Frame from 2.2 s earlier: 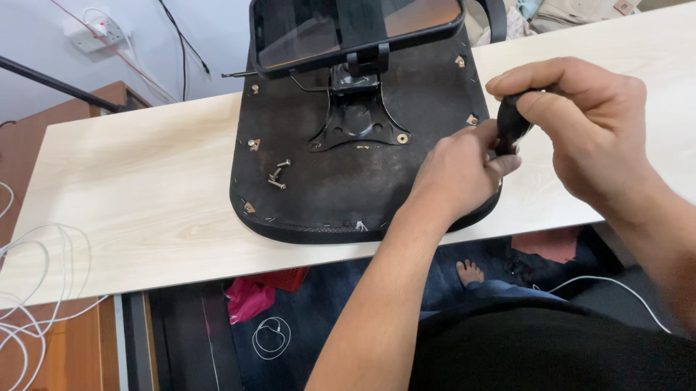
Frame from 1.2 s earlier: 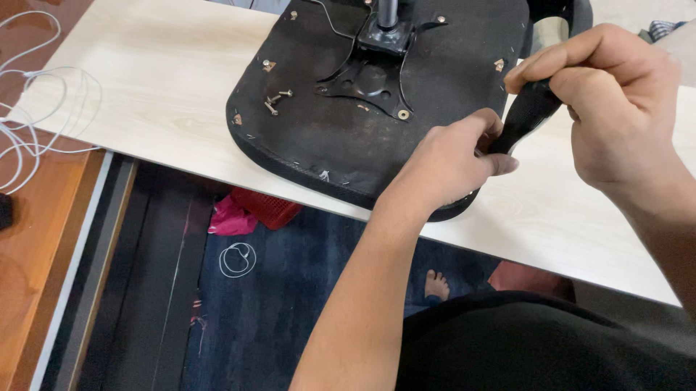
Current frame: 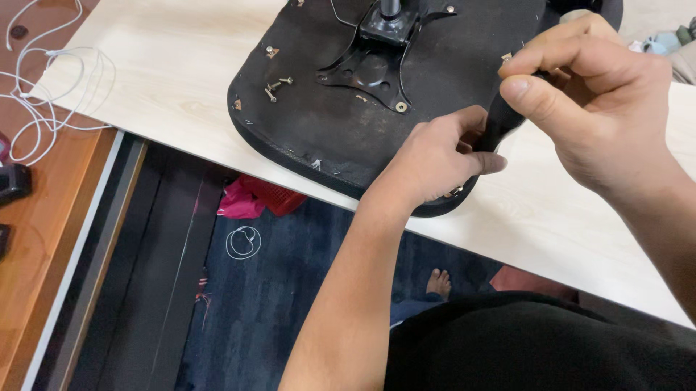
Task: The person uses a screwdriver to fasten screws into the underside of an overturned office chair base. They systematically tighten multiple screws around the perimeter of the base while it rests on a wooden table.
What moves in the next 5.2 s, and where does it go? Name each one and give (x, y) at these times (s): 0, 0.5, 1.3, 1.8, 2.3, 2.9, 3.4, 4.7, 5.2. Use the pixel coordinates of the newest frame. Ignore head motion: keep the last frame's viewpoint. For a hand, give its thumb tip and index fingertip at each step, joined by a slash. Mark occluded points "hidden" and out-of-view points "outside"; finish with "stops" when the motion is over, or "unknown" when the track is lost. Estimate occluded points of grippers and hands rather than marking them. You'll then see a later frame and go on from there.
black-handled screwdriver: (492, 133) (499, 138) (491, 152) (483, 162) (495, 156) (497, 156) (493, 156) (501, 148) (480, 159)
left hand: (503, 164)/(490, 141) (506, 174)/(495, 148) (502, 190)/(502, 168) (491, 193)/(498, 169) (501, 184)/(504, 162) (506, 183)/(505, 159) (503, 183)/(498, 158) (497, 177)/(496, 152) (489, 182)/(484, 155)
right hand: (514, 86)/(512, 79) (532, 88)/(526, 83) (529, 121)/(534, 89) (516, 140)/(517, 117) (532, 142)/(534, 108) (541, 140)/(547, 109) (530, 143)/(535, 107) (543, 147)/(538, 108) (515, 164)/(510, 123)

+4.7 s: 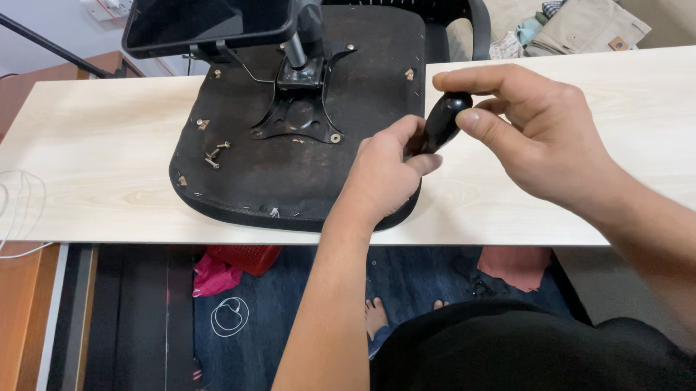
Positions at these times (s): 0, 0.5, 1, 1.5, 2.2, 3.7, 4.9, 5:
black-handled screwdriver: (434, 135) (421, 149) (425, 147) (422, 147) (427, 144) stops
left hand: (441, 160)/(432, 140) (436, 167)/(424, 146) (434, 162)/(424, 145) (444, 157)/(428, 143) (444, 156)/(431, 150) (438, 160)/(417, 145) (443, 147)/(427, 129) (440, 147)/(427, 132)
right hand: (465, 123)/(449, 93) (448, 143)/(431, 111) (453, 135)/(434, 109) (451, 132)/(435, 105) (455, 129)/(437, 97) (449, 127)/(436, 102) (456, 125)/(446, 97) (457, 126)/(442, 98)

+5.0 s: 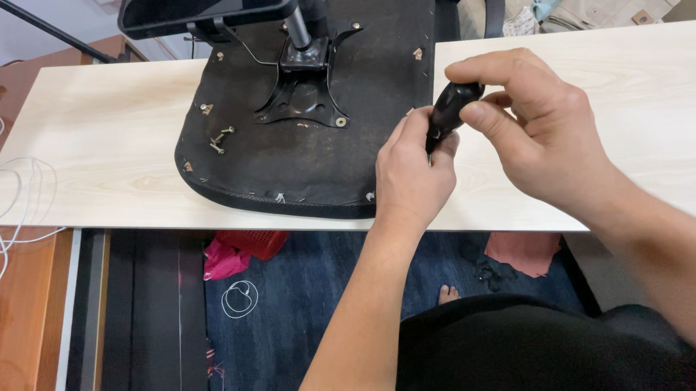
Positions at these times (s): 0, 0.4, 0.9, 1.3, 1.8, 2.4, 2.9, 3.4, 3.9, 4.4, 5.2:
black-handled screwdriver: (439, 127) (437, 128) (438, 129) (435, 133) (431, 133) (424, 126) (428, 131) (428, 128) (428, 124) (428, 129) (436, 127)
left hand: (453, 133)/(439, 117) (451, 136)/(437, 120) (451, 142)/(434, 126) (451, 145)/(432, 134) (449, 145)/(428, 132) (441, 138)/(420, 128) (442, 142)/(424, 123) (434, 145)/(426, 123) (433, 144)/(423, 124) (442, 143)/(425, 129) (448, 141)/(427, 131)
right hand: (471, 110)/(457, 79) (460, 114)/(456, 78) (455, 119)/(449, 78) (450, 129)/(440, 92) (447, 131)/(432, 92) (449, 110)/(422, 76) (444, 121)/(427, 86) (442, 126)/(429, 78) (450, 115)/(437, 70) (455, 120)/(435, 84) (449, 112)/(445, 77)

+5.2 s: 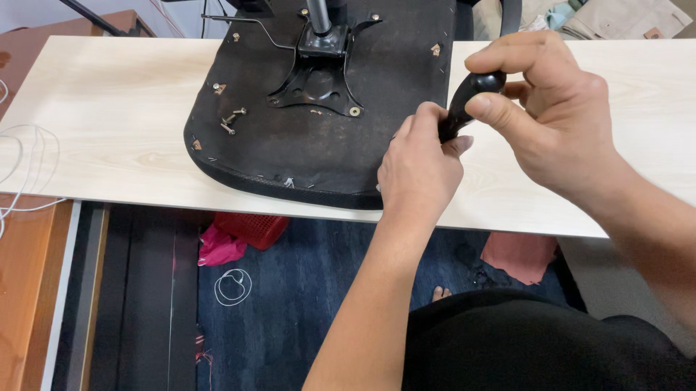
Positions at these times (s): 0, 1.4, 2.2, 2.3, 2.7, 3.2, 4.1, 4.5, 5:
left hand: (464, 137)/(443, 125) (459, 130)/(449, 112) (469, 141)/(444, 126) (469, 136)/(449, 119) (472, 141)/(449, 126) (472, 134)/(450, 118) (470, 135)/(450, 119) (463, 140)/(444, 124) (463, 138)/(438, 125)
right hand: (473, 103)/(471, 67) (481, 97)/(468, 65) (480, 99)/(470, 79) (482, 97)/(470, 78) (481, 102)/(474, 71) (484, 102)/(473, 68) (492, 86)/(479, 60) (476, 109)/(473, 76) (475, 103)/(467, 70)

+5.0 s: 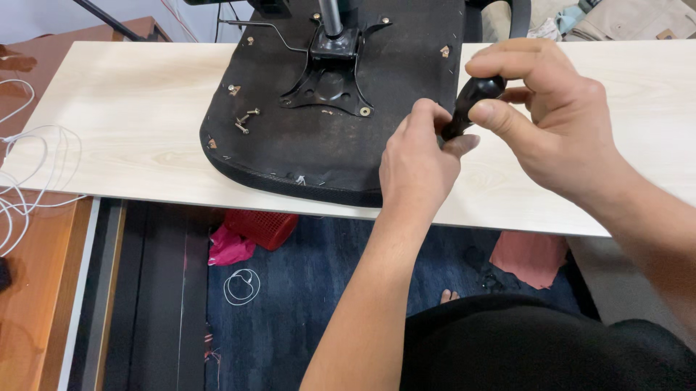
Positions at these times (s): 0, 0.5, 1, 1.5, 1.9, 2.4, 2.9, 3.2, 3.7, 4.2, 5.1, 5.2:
black-handled screwdriver: (459, 121) (461, 120) (456, 118) (459, 121) (463, 119) (461, 122) (465, 122) (468, 123) (465, 127) (467, 123) (487, 113) (487, 111)
left hand: (469, 139)/(444, 126) (453, 151)/(444, 137) (432, 169)/(430, 158) (447, 175)/(425, 169) (441, 174)/(432, 170) (437, 174)/(433, 165) (441, 177)/(431, 171) (443, 174)/(433, 169) (445, 173)/(435, 170) (437, 174)/(432, 170) stops
right hand: (481, 103)/(472, 71) (482, 92)/(480, 55) (478, 91)/(474, 54) (485, 93)/(478, 59) (481, 104)/(478, 67) (490, 99)/(482, 68) (496, 89)/(484, 57) (482, 103)/(487, 65) (485, 105)/(488, 69) (492, 96)/(489, 64) (515, 82)/(528, 46) (526, 81)/(537, 42)

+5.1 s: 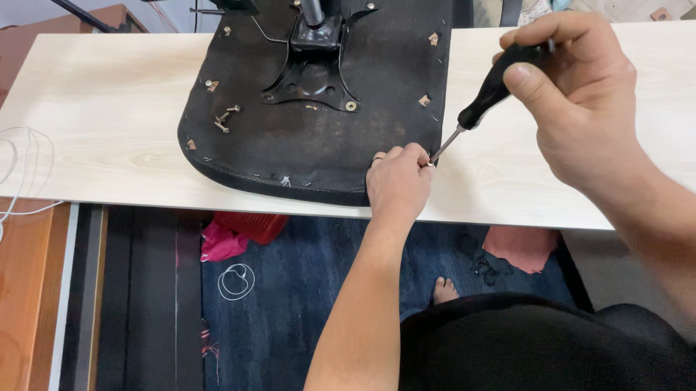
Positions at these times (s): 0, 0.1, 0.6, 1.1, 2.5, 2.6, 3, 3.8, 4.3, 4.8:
black-handled screwdriver: (477, 109) (478, 106) (483, 105) (536, 96) (515, 144) (515, 145) (523, 124) (513, 122) (515, 106) (510, 87)
silver screw: (430, 164) (429, 163) (426, 164) (409, 138) (373, 131) (373, 131) (373, 131) (377, 124) (360, 140) (305, 158)
left hand: (429, 167)/(424, 163) (430, 167)/(427, 160) (437, 170)/(425, 166) (411, 144)/(406, 137) (423, 185)/(398, 159) (421, 185)/(404, 166) (406, 185)/(384, 171) (382, 156)/(375, 180) (360, 173)/(355, 183) (282, 187)/(288, 193)
right hand: (505, 75)/(519, 37) (518, 74)/(528, 32) (536, 59)/(540, 36) (629, 57)/(632, 35) (582, 121)/(573, 127) (584, 117)/(576, 127) (611, 95)/(601, 81) (596, 100)/(608, 81) (593, 78)/(598, 65) (588, 60)/(574, 53)

